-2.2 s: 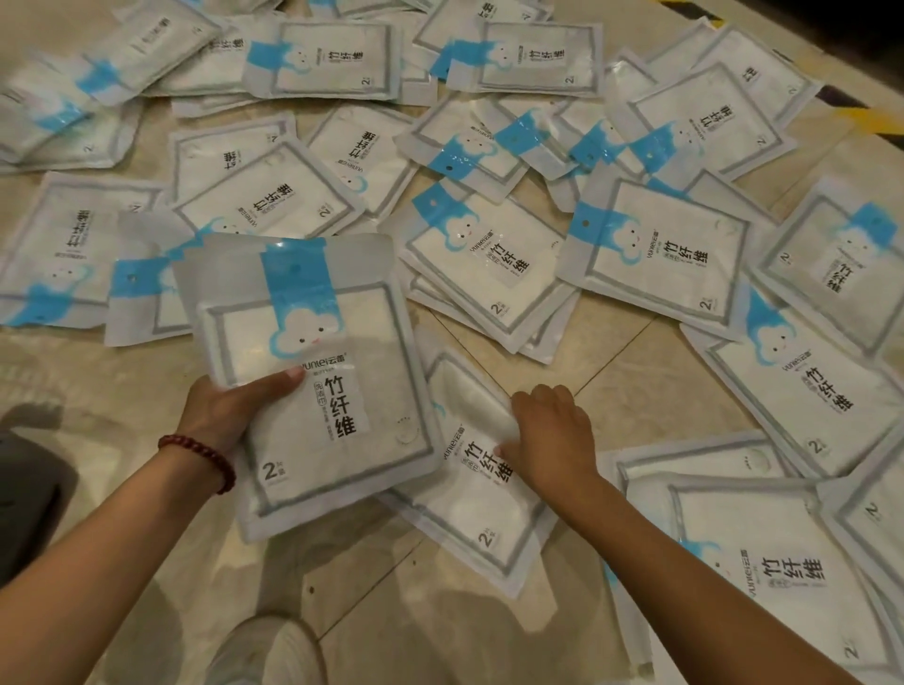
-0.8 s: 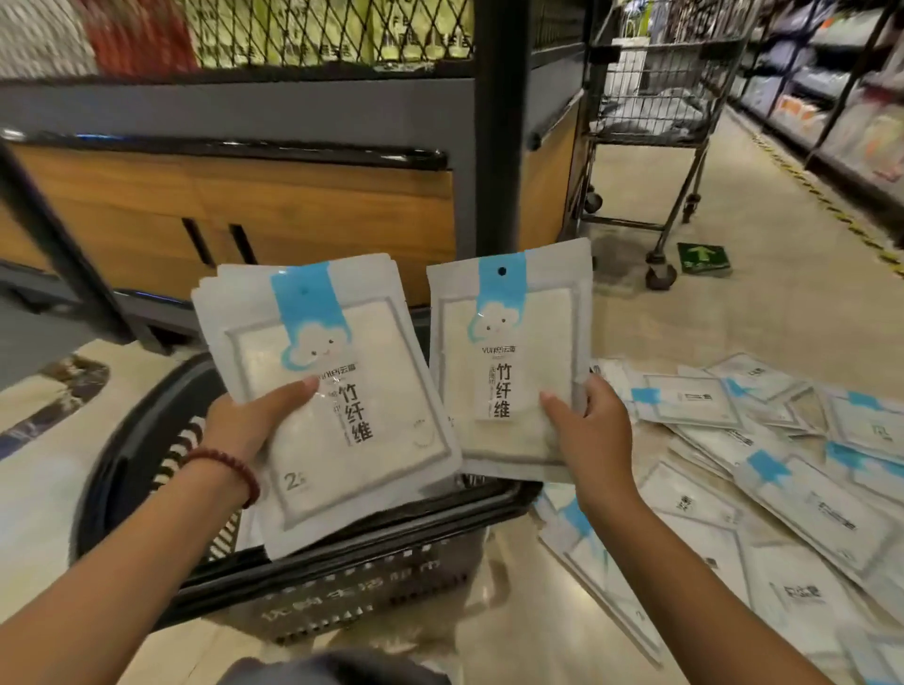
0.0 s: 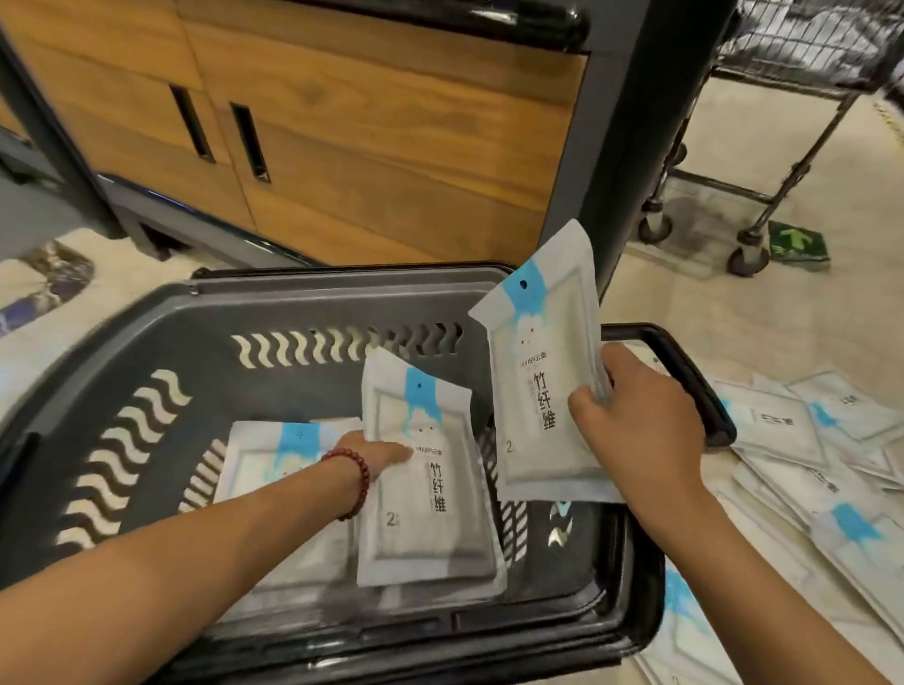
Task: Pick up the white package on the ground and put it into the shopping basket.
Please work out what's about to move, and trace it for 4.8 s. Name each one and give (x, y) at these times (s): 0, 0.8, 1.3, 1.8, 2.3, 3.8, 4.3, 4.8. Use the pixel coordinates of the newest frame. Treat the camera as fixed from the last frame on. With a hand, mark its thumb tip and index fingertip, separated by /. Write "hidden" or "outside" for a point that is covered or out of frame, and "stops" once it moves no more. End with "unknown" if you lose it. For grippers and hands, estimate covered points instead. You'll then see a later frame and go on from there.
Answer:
stack of white packages: (424, 480) (432, 502) (406, 500) (406, 500) hidden hidden hidden hidden
white package with blue label: (548, 374) (543, 420) (537, 412) (492, 435) (452, 497) (438, 444) stops
gray shopping basket: (332, 473) (332, 473) (332, 473) (332, 473) (332, 473) (295, 479) (326, 611) outside
left hand: (411, 453)/(400, 446) (381, 511)/(382, 492) (429, 408)/(421, 409) (384, 266)/(370, 264) (380, 268)/(362, 272) (471, 510)/(458, 513) (526, 655)/outside outside
right hand: (585, 385)/(602, 389) (570, 403)/(578, 402) (558, 414)/(569, 405) (462, 411)/(474, 406) (467, 461)/(478, 439) (484, 597)/(512, 583) outside/(570, 669) outside

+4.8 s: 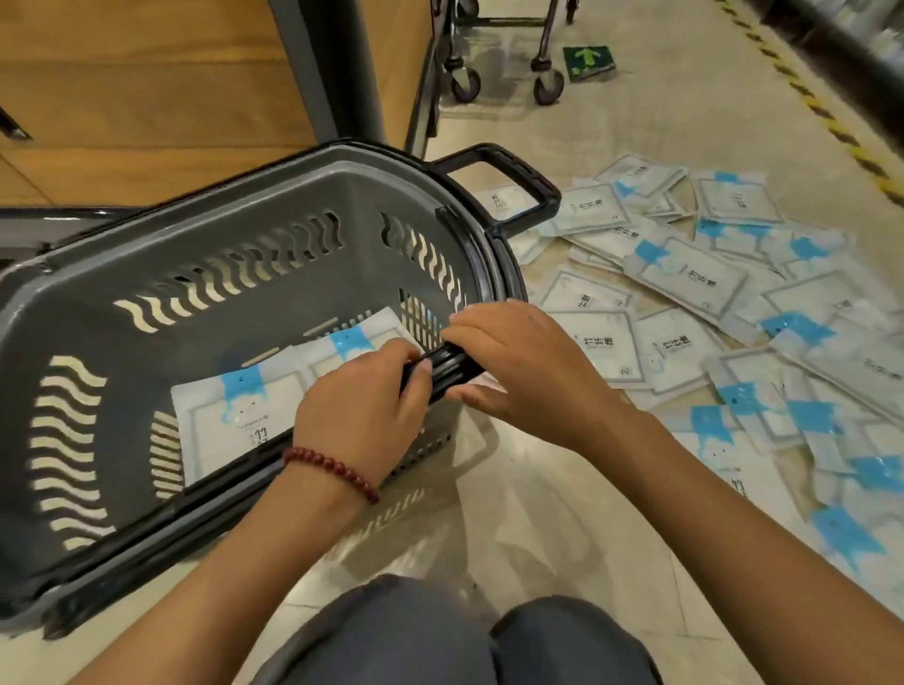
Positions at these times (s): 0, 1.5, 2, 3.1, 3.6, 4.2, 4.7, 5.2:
white package with blue label: hidden outside outside (612, 623) hidden hidden hidden hidden
white package with blue label: hidden outside outside outside (626, 655) (627, 656) (614, 654) hidden
left hand: (425, 347)/(416, 352) outside outside (595, 617)/(588, 595) (618, 643)/(608, 614) (620, 636)/(611, 615) (632, 640)/(615, 628) (662, 668)/(649, 636)
right hand: (446, 389)/(449, 346) outside outside outside outside outside outside outside

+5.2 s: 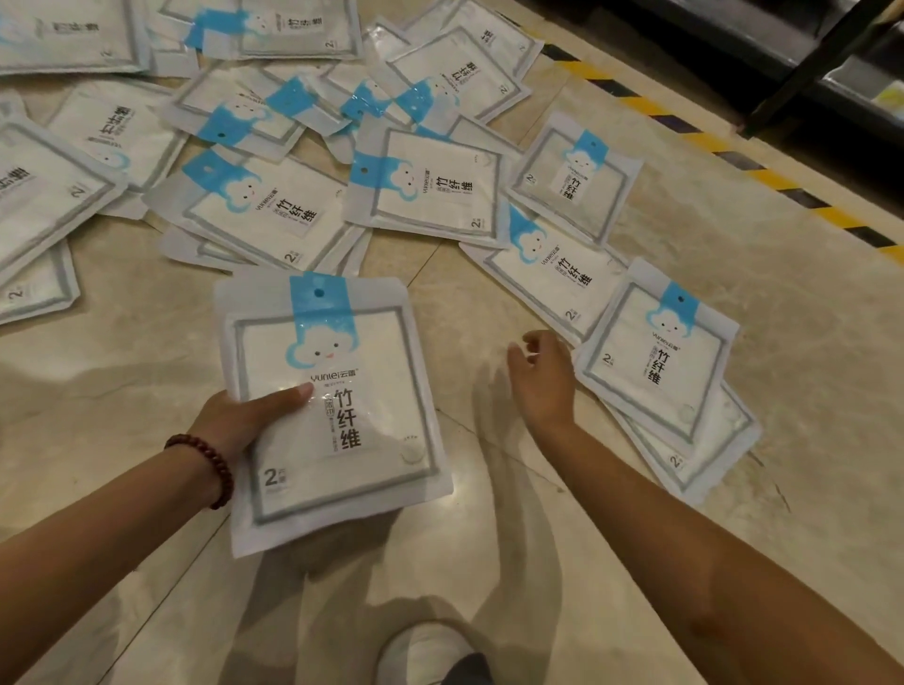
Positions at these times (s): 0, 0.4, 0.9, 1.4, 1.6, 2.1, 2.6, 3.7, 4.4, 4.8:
white package with blue label: (335, 410) (352, 405) (337, 408) (174, 256) outside hidden hidden outside outside hidden
white package with blue label: (657, 353) (606, 354) (488, 387) (405, 261) (317, 102) hidden hidden outside outside outside
left hand: (310, 394)/(304, 386) (327, 389)/(316, 382) (313, 391)/(298, 385) (169, 266)/(153, 258) outside unknown
right hand: (513, 345)/(519, 338) (539, 412)/(559, 374) (507, 406)/(564, 387) (445, 288)/(455, 284) (362, 163)/(374, 160) unknown

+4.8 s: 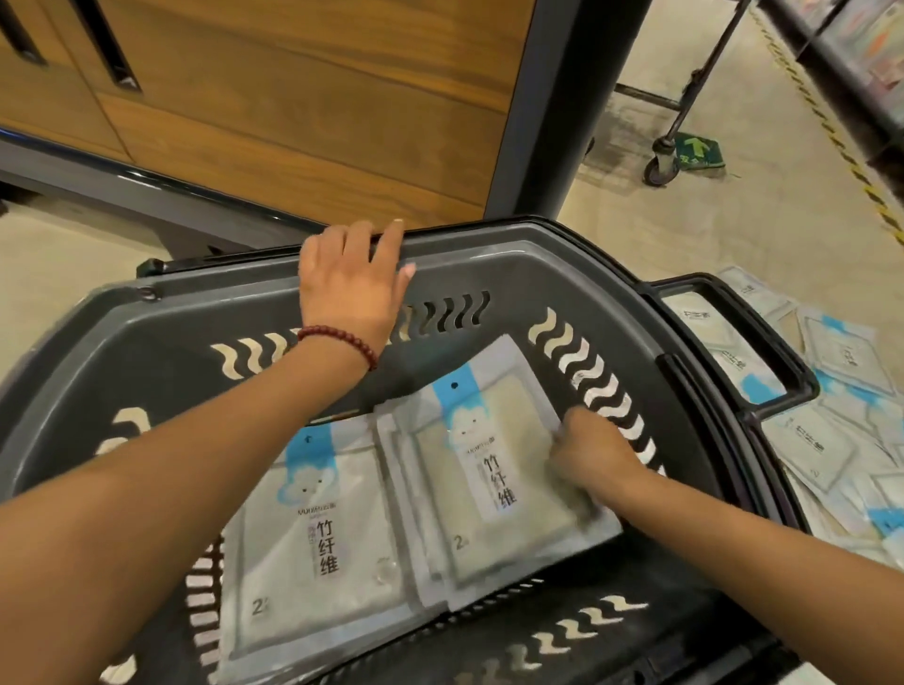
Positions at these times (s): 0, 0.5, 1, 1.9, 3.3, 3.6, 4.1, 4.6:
gray shopping basket: (403, 466) (403, 466) (403, 466) (367, 521) outside outside stops
white package with blue label: (494, 466) (456, 484) (456, 484) (456, 484) (456, 484) (456, 484) hidden hidden
left hand: (404, 264)/(386, 225) (403, 260)/(385, 227) (395, 278)/(381, 233) outside/(575, 659) outside outside outside outside
right hand: (555, 444)/(562, 435) (446, 517)/(387, 490) (480, 499)/(459, 477) (696, 610)/(698, 622) outside outside outside outside

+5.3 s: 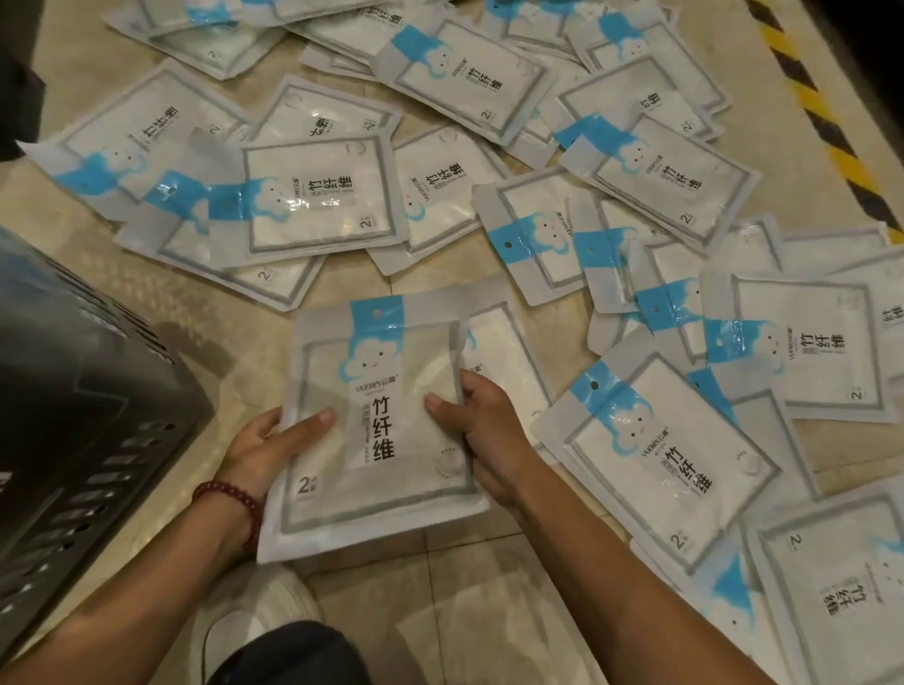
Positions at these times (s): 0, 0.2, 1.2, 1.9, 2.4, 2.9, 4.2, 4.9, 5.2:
white package with blue label: (379, 424) (367, 420) (310, 413) hidden hidden hidden hidden hidden hidden
white package with blue label: (497, 360) (497, 360) (426, 399) (461, 429) (476, 435) hidden hidden hidden hidden
white package with blue label: (664, 455) (664, 455) (664, 455) (634, 474) (631, 457) (587, 478) outside hidden outside
white package with blue label: (843, 593) (843, 593) (843, 593) (843, 593) (843, 593) (847, 593) outside hidden outside
left hand: (332, 420)/(321, 411) (338, 435)/(335, 414) (339, 387)/(352, 399) (441, 426)/(428, 409) (477, 423)/(475, 424) (588, 477)/(565, 444) unknown
right hand: (419, 401)/(415, 378) (433, 393)/(432, 381) (467, 391)/(481, 375) (665, 467)/(705, 455) (722, 475)/(723, 471) (803, 565)/(823, 570) outside unknown

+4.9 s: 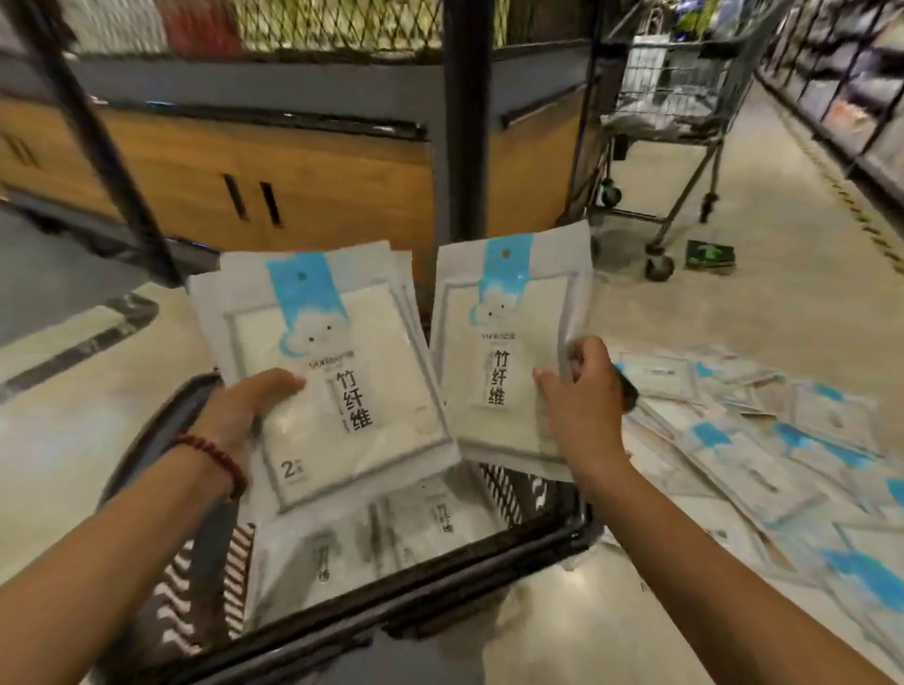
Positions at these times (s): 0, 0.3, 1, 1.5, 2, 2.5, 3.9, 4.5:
white package with blue label: (332, 388) (297, 493) (302, 546) (292, 541) (292, 541) (292, 541) (292, 541) hidden
white package with blue label: (511, 350) (423, 398) (414, 462) (423, 492) (423, 492) (423, 492) (423, 492) hidden
left hand: (301, 383)/(309, 367) (272, 494)/(279, 487) (266, 555)/(239, 539) (154, 527)/(113, 472) (119, 531)/(102, 476) (147, 523)/(105, 481) outside/(592, 678) outside
right hand: (539, 364)/(558, 355) (447, 389)/(455, 383) (416, 439)/(424, 431) (332, 526)/(350, 509) (293, 638)/(235, 607) (264, 576)/(260, 559) outside/(632, 671) outside

